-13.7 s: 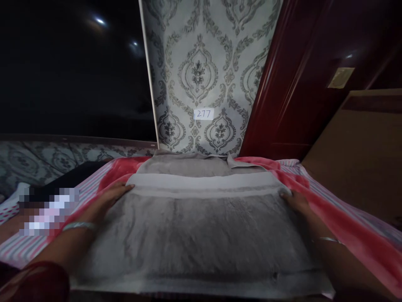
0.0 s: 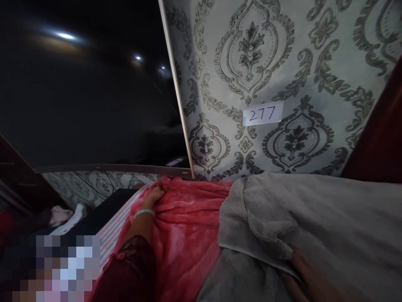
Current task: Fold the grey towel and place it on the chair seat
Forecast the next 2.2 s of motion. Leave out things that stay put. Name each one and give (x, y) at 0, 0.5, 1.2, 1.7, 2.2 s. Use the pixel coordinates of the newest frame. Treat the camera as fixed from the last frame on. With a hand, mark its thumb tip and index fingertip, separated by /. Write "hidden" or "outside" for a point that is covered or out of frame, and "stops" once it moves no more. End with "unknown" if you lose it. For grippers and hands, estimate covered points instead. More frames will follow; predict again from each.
grey towel: hidden (312, 271) outside outside outside
coral-red fleece towel: (179, 235) (164, 254) (139, 270) (155, 268) (154, 291)
left hand: (167, 182)/(164, 181) (133, 218)/(130, 218) outside outside outside

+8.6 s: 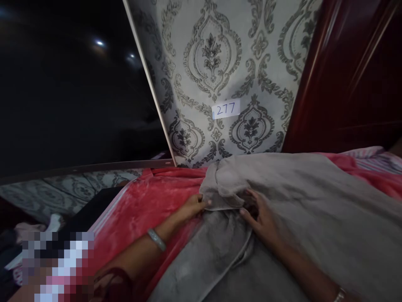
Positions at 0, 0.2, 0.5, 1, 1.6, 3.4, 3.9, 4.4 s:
grey towel: (280, 226) (282, 231) (284, 237) (279, 233) (270, 216) (282, 237) (280, 236) (285, 233)
left hand: (214, 201)/(206, 208) (209, 185)/(203, 189) (196, 169)/(197, 169) (185, 162)/(185, 151) (180, 178)/(177, 166) (236, 200)/(233, 213) (237, 193)/(228, 191) (217, 176)/(218, 171)
right hand: (241, 208)/(244, 192) (240, 210)/(236, 195) (242, 205)/(236, 196) (239, 211)/(233, 198) (239, 212)/(233, 201) (246, 206)/(239, 196) (249, 203)/(242, 193) (252, 200)/(245, 191)

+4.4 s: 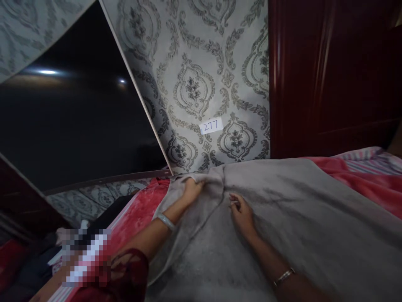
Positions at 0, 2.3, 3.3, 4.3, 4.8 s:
grey towel: (258, 231) (255, 223) (248, 248) (232, 239) (231, 235)
left hand: (202, 182)/(204, 178) (175, 182)/(173, 183) (160, 226)/(157, 229) (148, 234)/(150, 235) unknown
right hand: (232, 202)/(229, 195) (228, 211)/(227, 208) (228, 232)/(223, 221) outside/(283, 280) outside/(393, 292)

